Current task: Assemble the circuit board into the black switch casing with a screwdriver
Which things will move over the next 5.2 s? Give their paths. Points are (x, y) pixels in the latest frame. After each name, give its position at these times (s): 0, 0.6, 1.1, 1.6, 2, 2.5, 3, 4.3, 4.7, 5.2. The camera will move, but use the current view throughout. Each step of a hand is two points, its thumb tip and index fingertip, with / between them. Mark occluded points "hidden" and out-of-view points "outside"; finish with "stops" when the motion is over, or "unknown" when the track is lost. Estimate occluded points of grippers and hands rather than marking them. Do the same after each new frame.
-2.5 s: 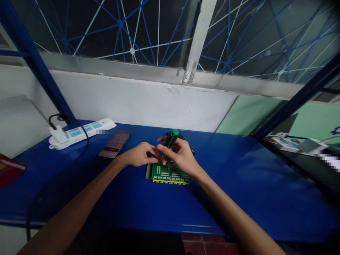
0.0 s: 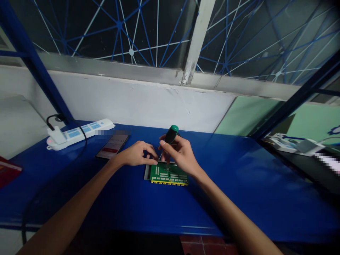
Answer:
green-handled screwdriver: (169, 138) (179, 131) (171, 135) (173, 134) (177, 138) (169, 151) (173, 156) stops
green circuit board with yellow ports: (169, 174) (169, 174) (169, 174) (171, 175) (166, 176) (160, 176) (162, 175) (157, 139) (159, 137) (160, 134)
grey metal base plate: (147, 173) (148, 169) (148, 169) (171, 164) (166, 164) (161, 165) (167, 164) (157, 172) stops
left hand: (157, 163)/(159, 162) (151, 149)/(153, 151) (155, 150)/(155, 150) (168, 190)/(170, 163) (160, 188)/(165, 164) (155, 188)/(161, 164) (158, 190)/(163, 166) (152, 145)/(153, 125) (147, 142)/(147, 127) (151, 141)/(147, 125)
right hand: (160, 143)/(160, 141) (172, 134)/(173, 136) (167, 141)/(170, 138) (172, 139)/(173, 138) (176, 143)/(180, 144) (171, 156)/(175, 156) (169, 149)/(176, 152) (167, 149)/(171, 133) (168, 147)/(173, 130) (169, 145)/(174, 129)

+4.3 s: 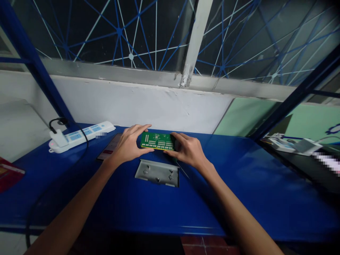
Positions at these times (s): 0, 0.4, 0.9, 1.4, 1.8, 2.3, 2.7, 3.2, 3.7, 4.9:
green circuit board with yellow ports: (157, 141) (158, 138) (160, 136) (159, 135) (157, 135) (157, 133) (158, 134) (159, 133) (160, 140) (160, 178)
left hand: (152, 147)/(153, 127) (147, 144)/(147, 129) (151, 143)/(147, 127) (147, 132)/(145, 142) (145, 130)/(141, 147) (143, 129)/(140, 146) (143, 130)/(142, 147) (145, 130)/(142, 146) (148, 144)/(150, 137) (146, 181)/(152, 166)
right hand: (166, 151)/(170, 135) (167, 148)/(172, 131) (169, 146)/(173, 130) (170, 141)/(173, 141) (169, 139)/(170, 144) (171, 137)/(172, 142) (170, 139)/(173, 142) (170, 138)/(174, 144) (170, 142)/(170, 139) (169, 186)/(174, 172)

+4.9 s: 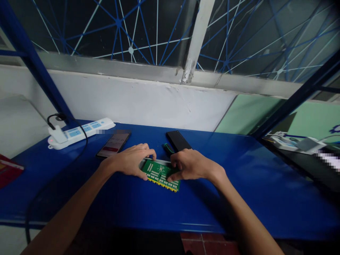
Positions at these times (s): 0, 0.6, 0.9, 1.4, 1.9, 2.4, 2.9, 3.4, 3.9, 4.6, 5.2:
green-handled screwdriver: (168, 150) (168, 150) (168, 150) (168, 150) (168, 150) (168, 150) (168, 150) (171, 152) (170, 150) (178, 135) (172, 137)
grey metal base plate: (159, 162) (159, 161) (159, 161) (161, 160) (160, 160) (160, 160) (160, 160) (167, 161) (165, 161) (159, 161) (159, 161)
left hand: (147, 179)/(152, 164) (152, 184)/(159, 161) (152, 184)/(161, 162) (152, 183)/(160, 163) (152, 184)/(158, 163) (153, 185)/(161, 162) (153, 184)/(161, 162) (162, 188)/(170, 157) (165, 178)/(167, 153) (153, 140)/(155, 150) (155, 142)/(155, 154)
right hand: (169, 183)/(175, 170) (169, 188)/(170, 169) (169, 185)/(169, 167) (170, 185)/(169, 168) (171, 183)/(170, 166) (171, 179)/(168, 163) (169, 180)/(168, 164) (170, 149)/(174, 147) (168, 153)/(173, 151) (176, 136)/(178, 136) (171, 140)/(171, 138)

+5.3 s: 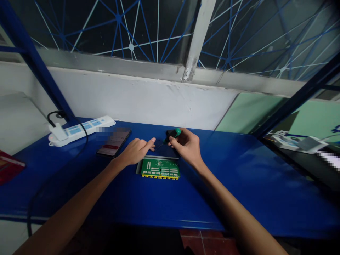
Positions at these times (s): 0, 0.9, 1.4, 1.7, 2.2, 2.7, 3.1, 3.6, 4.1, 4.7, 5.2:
green-handled screwdriver: (172, 135) (173, 135) (175, 133) (179, 131) (179, 131) (188, 127) (187, 131) (182, 133) stops
grey metal base plate: (157, 159) (157, 159) (157, 159) (157, 159) (157, 159) (157, 159) (172, 159) stops
left hand: (156, 140)/(155, 152) (155, 140)/(156, 152) (154, 144)/(156, 146) (155, 149)/(156, 146) (155, 147)/(156, 147) (162, 156)/(164, 146) (169, 186)/(175, 159) (170, 183)/(174, 161) (170, 183)/(174, 161) (170, 183)/(174, 161) (168, 186)/(173, 161)
right hand: (171, 138)/(172, 136) (172, 138)/(173, 136) (175, 134)/(177, 134) (180, 129)/(183, 130) (179, 130)/(183, 130) (190, 124)/(191, 125) (188, 128)/(190, 123) (181, 134)/(182, 130) (180, 136)/(182, 133) (180, 136)/(178, 124) (180, 135)/(179, 122)

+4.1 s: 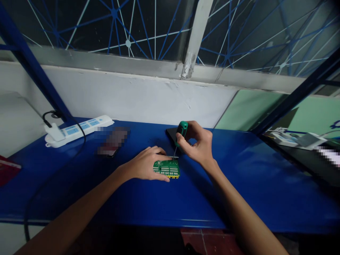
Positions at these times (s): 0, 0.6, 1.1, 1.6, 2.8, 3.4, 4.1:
right hand: (179, 135)/(182, 132) (179, 135)/(177, 122) stops

